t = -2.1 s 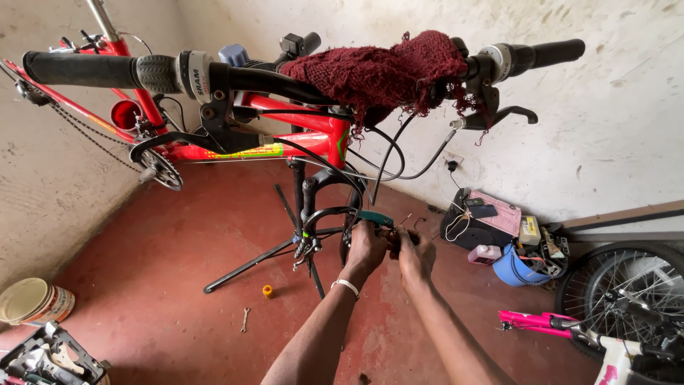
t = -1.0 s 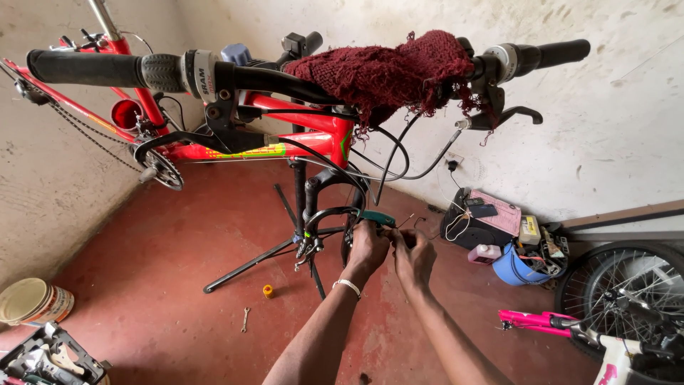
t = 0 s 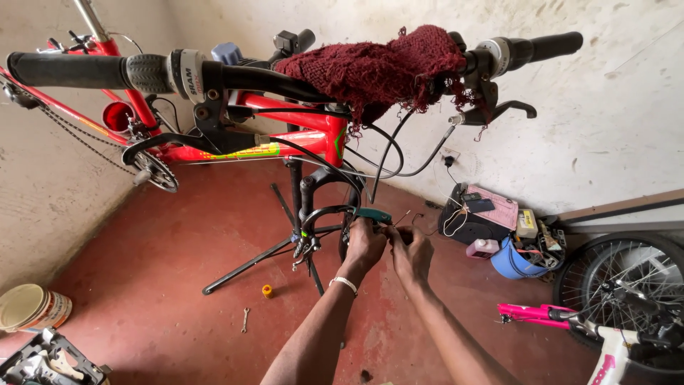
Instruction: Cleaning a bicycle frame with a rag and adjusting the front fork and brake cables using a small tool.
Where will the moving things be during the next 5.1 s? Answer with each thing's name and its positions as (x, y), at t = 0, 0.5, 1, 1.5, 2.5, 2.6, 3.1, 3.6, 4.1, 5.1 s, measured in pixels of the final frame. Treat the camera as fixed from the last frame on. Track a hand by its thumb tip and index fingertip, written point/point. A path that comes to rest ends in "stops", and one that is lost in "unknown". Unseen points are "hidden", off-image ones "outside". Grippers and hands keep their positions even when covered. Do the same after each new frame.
teal-handled T-wrench: (373, 215) (374, 213) (373, 213) (381, 228) (377, 238) (376, 240) (379, 246) (367, 252) (281, 309) (321, 235)
black front fork with brake: (325, 211) (327, 210) (327, 209) (329, 210) (335, 213) (335, 211) (340, 213) (337, 213) (334, 211) (331, 182)
left hand: (388, 222)/(381, 235) (385, 225)/(389, 225) (383, 225)/(387, 227) (393, 238)/(390, 243) (388, 226)/(382, 230) (390, 229)/(382, 231) (388, 244)/(384, 241) (380, 245)/(379, 251) (292, 286)/(302, 283) (326, 234)/(341, 219)
right hand: (395, 223)/(391, 233) (403, 227)/(393, 237) (402, 225)/(395, 236) (401, 228)/(395, 235) (391, 238)/(393, 239) (390, 241)/(392, 225) (386, 250)/(382, 250) (384, 251)/(382, 248) (382, 249)/(377, 250) (354, 215)/(347, 218)

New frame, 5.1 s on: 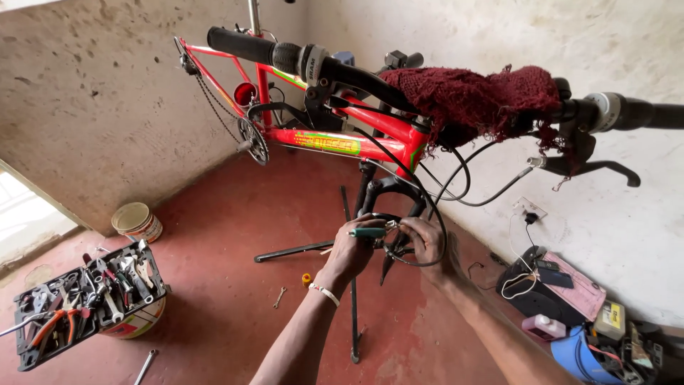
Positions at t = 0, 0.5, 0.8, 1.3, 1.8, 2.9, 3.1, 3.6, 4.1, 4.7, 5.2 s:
teal-handled T-wrench: (369, 232) (368, 227) (369, 226) (373, 243) (364, 221) (339, 214) (341, 205) (336, 239) (343, 207) (364, 255) (362, 236)
black front fork with brake: (393, 188) (393, 185) (391, 190) (385, 208) (387, 208) (384, 209) (382, 209) (384, 211) (385, 211) (387, 215) (389, 215)
left hand: (374, 233)/(392, 224) (378, 230)/(393, 223) (379, 229)/(391, 225) (388, 240)/(392, 223) (377, 228)/(386, 223) (375, 220)/(375, 216) (377, 206)/(372, 222) (359, 212)/(360, 209) (366, 191)/(359, 193) (386, 227)/(395, 248) (360, 209)/(384, 237)
right hand: (405, 224)/(398, 225) (407, 223)/(400, 226) (398, 233)/(391, 237) (414, 234)/(406, 234) (388, 244)/(397, 246) (388, 223)/(388, 228) (387, 224)/(390, 228) (391, 226)/(389, 223) (390, 225)/(389, 224) (395, 231)/(394, 238) (392, 234)/(394, 238)

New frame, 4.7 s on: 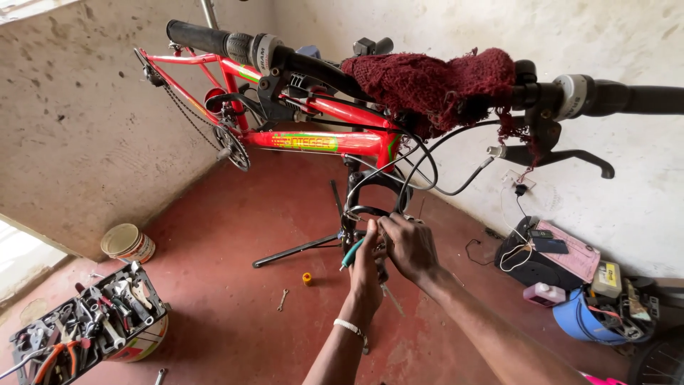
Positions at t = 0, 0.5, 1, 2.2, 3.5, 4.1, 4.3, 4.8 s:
teal-handled T-wrench: (353, 252) (350, 233) (351, 239) (349, 246) stops
small silver spanner: hidden hidden hidden hidden (379, 270) (415, 231) (406, 233) (406, 233)
left hand: (371, 221)/(384, 242) (344, 206)/(372, 231) (343, 203)/(381, 227) (347, 204)/(382, 221) (353, 209)/(359, 228) (354, 201)/(368, 213) (355, 202)/(371, 212) (345, 201)/(371, 213)
right hand: (382, 225)/(381, 232) (379, 228)/(381, 232) (413, 237)/(414, 239) (407, 211)/(408, 237) (372, 265)/(371, 267) (440, 223)/(437, 226) (410, 228)/(407, 232) (400, 232)/(402, 232)

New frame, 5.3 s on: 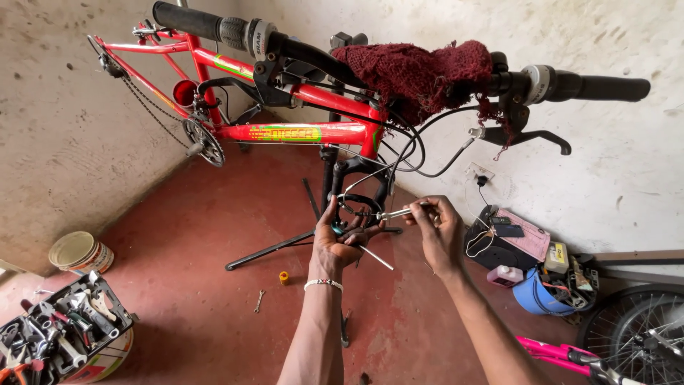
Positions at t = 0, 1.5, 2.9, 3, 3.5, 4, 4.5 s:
small silver spanner: (398, 213) (376, 219) (373, 258) (376, 262) (389, 210) (388, 212) (381, 228)
left hand: (333, 194)/(360, 207) (333, 195)/(349, 217) (330, 196)/(349, 214) (329, 195)/(350, 214) (326, 190)/(347, 211) (328, 195)/(351, 213) (330, 196)/(353, 213)
right hand: (414, 204)/(414, 205) (369, 217)/(372, 231) (376, 216)/(364, 217) (379, 219)/(366, 221) (395, 193)/(389, 190) (388, 203)/(393, 201) (376, 232)/(375, 259)

